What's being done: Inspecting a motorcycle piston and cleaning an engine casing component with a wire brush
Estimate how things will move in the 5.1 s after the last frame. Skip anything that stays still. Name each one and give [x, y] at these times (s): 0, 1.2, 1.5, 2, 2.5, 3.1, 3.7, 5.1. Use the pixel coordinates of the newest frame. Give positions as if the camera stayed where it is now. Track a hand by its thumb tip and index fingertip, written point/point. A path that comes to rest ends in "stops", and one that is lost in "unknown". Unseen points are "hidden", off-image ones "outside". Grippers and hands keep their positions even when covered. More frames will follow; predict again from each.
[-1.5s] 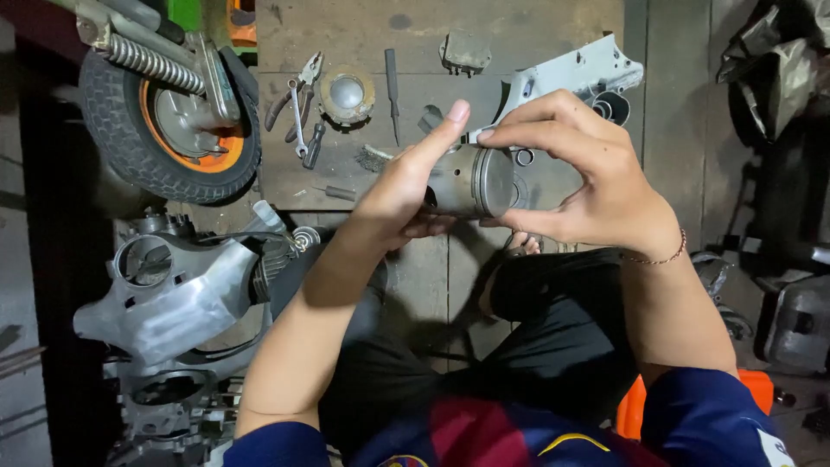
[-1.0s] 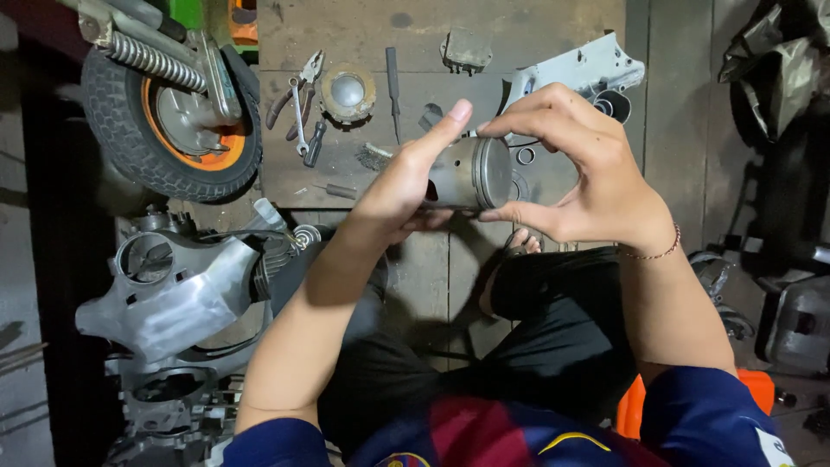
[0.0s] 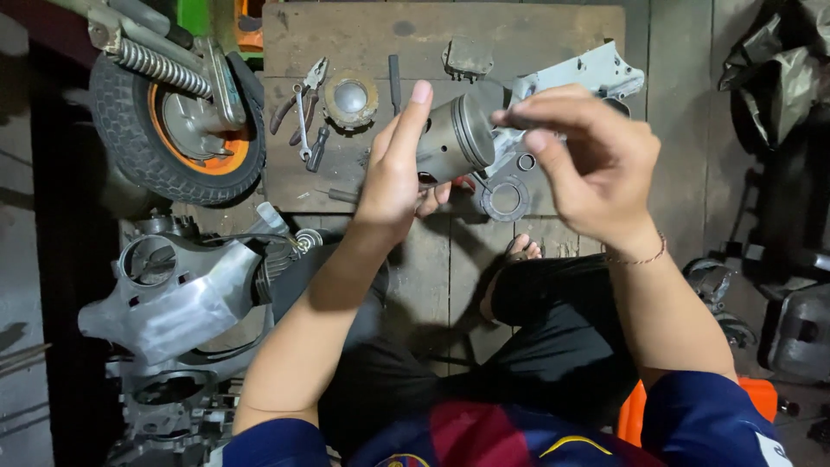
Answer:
grey metal piston: [453, 137] [432, 118] [431, 115] [445, 126] [448, 131] [455, 137] [452, 132] [447, 132]
thin piston ring: [519, 127] [513, 113] [544, 142] [481, 175] [479, 185] [493, 182] [503, 181] [578, 72]
left hand: [416, 91]/[455, 120] [406, 97]/[424, 106] [400, 96]/[425, 102] [408, 112]/[437, 120] [407, 97]/[448, 101] [413, 106]/[455, 112] [418, 103]/[449, 125] [436, 124]/[443, 90]
right hand: [523, 136]/[520, 115] [546, 138]/[567, 123] [561, 158]/[576, 159] [492, 211]/[512, 226] [499, 243]/[504, 235] [532, 212]/[536, 196] [533, 178]/[552, 194] [592, 115]/[626, 102]

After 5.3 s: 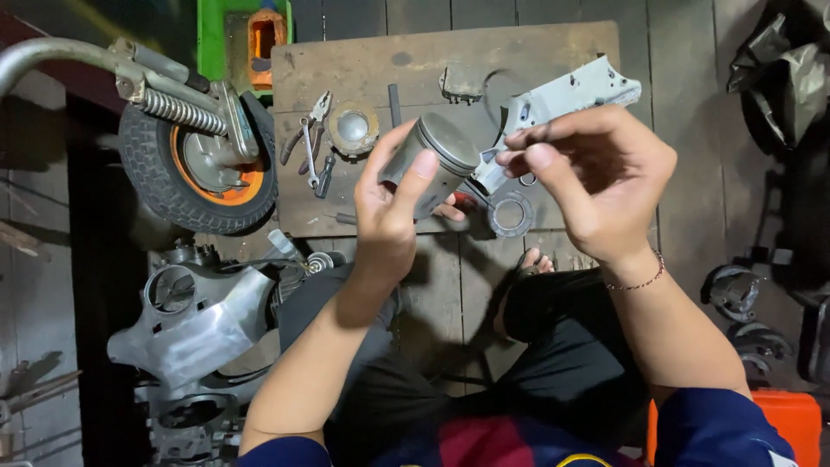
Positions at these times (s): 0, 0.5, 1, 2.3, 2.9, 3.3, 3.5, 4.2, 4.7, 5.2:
grey metal piston: [432, 163] [435, 168] [434, 172] [396, 158] [428, 168] [436, 178] [439, 181] [447, 186] stops
thin piston ring: [511, 106] [469, 158] [471, 163] [521, 113] [477, 145] [464, 157] [466, 160] [476, 169] [477, 172] [479, 176]
left hand: [425, 163]/[429, 123] [458, 190]/[435, 128] [461, 201]/[438, 133] [380, 159]/[397, 122] [405, 147]/[435, 153] [411, 147]/[450, 161] [416, 149]/[453, 162] [439, 166]/[460, 173] [444, 168]/[463, 175] [443, 173]/[460, 172]
right hand: [531, 154]/[549, 138] [493, 197]/[497, 177] [491, 209]/[497, 181] [522, 159]/[539, 75] [487, 197]/[486, 97] [483, 209]/[475, 103] [485, 215]/[475, 110] [492, 222]/[482, 117] [495, 225]/[484, 125] [493, 227]/[474, 150]

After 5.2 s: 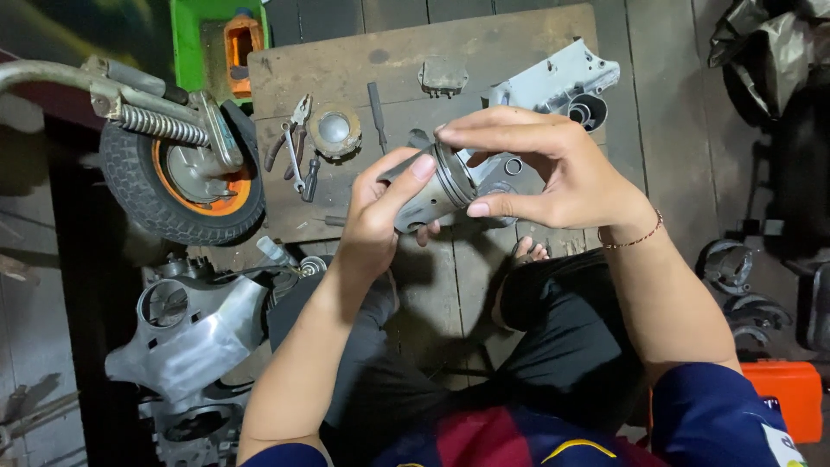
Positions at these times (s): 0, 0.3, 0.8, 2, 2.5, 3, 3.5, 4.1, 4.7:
grey metal piston: [429, 185] [432, 193] [432, 189] [420, 175] [421, 180] [422, 176] [421, 179] [414, 182] [391, 198]
thin piston ring: [456, 169] [462, 179] [458, 174] [440, 150] [441, 155] [439, 150] [441, 153] [432, 150] [420, 177]
left hand: [421, 169]/[440, 167] [429, 175]/[446, 173] [426, 171]/[449, 154] [427, 183]/[421, 118] [429, 183]/[415, 117] [394, 163]/[412, 116] [390, 163]/[415, 117] [388, 171]/[404, 114] [328, 155]/[402, 147]
right hand: [476, 219]/[449, 143] [483, 228]/[452, 139] [482, 226]/[451, 132] [469, 188]/[471, 162] [466, 193]/[476, 168] [464, 189]/[472, 162] [464, 194]/[474, 167] [457, 184]/[466, 160] [434, 212]/[445, 197]

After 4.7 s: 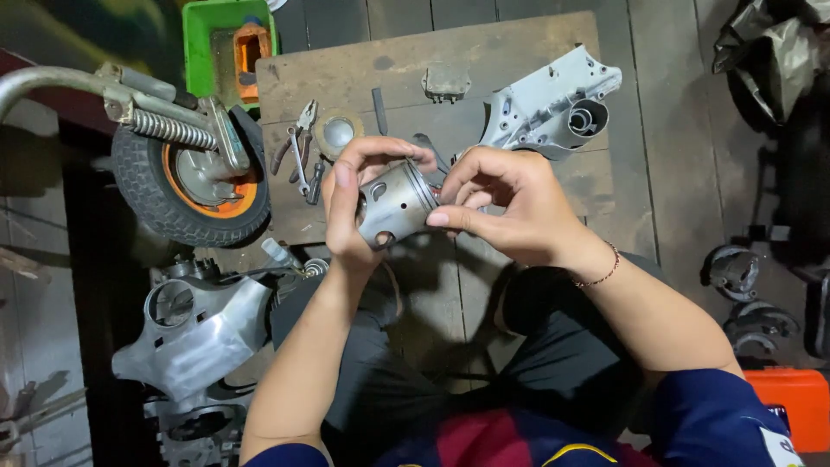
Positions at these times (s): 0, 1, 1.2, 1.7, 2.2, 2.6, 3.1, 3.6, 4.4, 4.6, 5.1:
grey metal piston: [394, 204] [406, 202] [406, 203] [403, 206] [404, 210] [406, 208] [410, 204] [411, 203] [411, 203] [411, 201] [405, 196]
thin piston ring: [423, 183] [432, 180] [431, 181] [433, 187] [439, 194] [438, 191] [442, 186] [443, 185] [440, 181] [445, 172] [456, 149]
left hand: [335, 163]/[405, 154] [402, 174]/[410, 158] [401, 173]/[412, 159] [398, 186]/[406, 161] [400, 197]/[414, 159] [401, 191]/[428, 159] [409, 188]/[428, 155] [410, 185]/[429, 155] [404, 193]/[415, 142] [395, 184]/[405, 140] [385, 172]/[408, 138]
right hand: [436, 217]/[448, 203] [442, 204]/[453, 196] [443, 204]/[456, 198] [437, 224]/[453, 201] [431, 231]/[458, 211] [432, 221]/[457, 206] [436, 215]/[460, 198] [441, 213]/[463, 196] [456, 204]/[460, 193] [466, 188]/[471, 180] [484, 153]/[495, 142]

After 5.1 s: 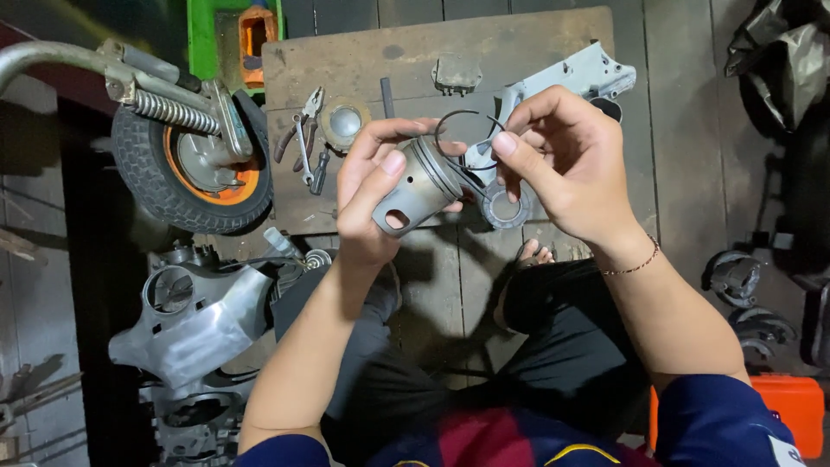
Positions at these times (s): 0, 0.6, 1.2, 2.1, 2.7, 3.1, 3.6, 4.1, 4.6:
thin piston ring: [469, 140] [463, 147] [441, 164] [451, 170] [443, 171] [446, 175] [446, 161] [434, 150] [438, 156]
left hand: [395, 162]/[420, 126] [393, 159]/[423, 131] [389, 159]/[403, 136] [405, 168]/[411, 144] [393, 165]/[415, 134] [397, 169]/[418, 140] [392, 156]/[425, 126] [384, 146]/[407, 120] [390, 149]/[416, 127]
right hand: [499, 146]/[510, 135] [490, 159]/[501, 146] [464, 210]/[474, 193] [472, 195]/[477, 179] [467, 208]/[471, 192] [449, 222]/[469, 197] [453, 200]/[476, 187] [447, 185]/[463, 169] [452, 195]/[468, 180]

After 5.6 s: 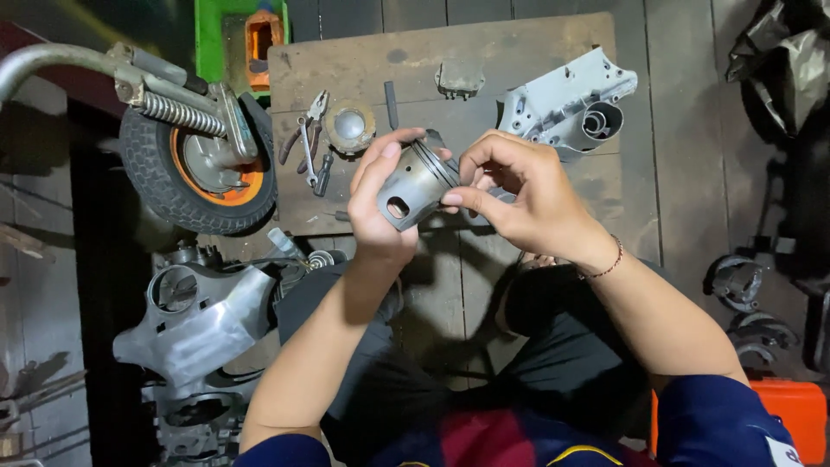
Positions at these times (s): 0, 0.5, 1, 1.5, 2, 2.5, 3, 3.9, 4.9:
grey metal piston: [415, 183] [410, 182] [404, 180] [413, 187] [415, 185] [417, 188] [416, 185] [423, 190] [428, 193]
thin piston ring: [438, 161] [434, 161] [424, 156] [438, 166] [440, 167] [444, 173] [437, 169] [455, 164] [458, 169]
left hand: [390, 151]/[410, 133] [393, 152]/[414, 130] [370, 153]/[394, 124] [387, 150]/[421, 130] [397, 147]/[427, 129] [405, 148]/[435, 133] [401, 142]/[429, 128] [437, 170]/[448, 147] [438, 174]/[451, 148]
right hand: [450, 191]/[465, 182] [438, 189]/[460, 187] [443, 181]/[453, 182] [465, 190]/[468, 190] [462, 192]/[468, 192] [453, 199]/[450, 163] [445, 193]/[433, 156] [467, 174]/[475, 174] [456, 188]/[471, 178]

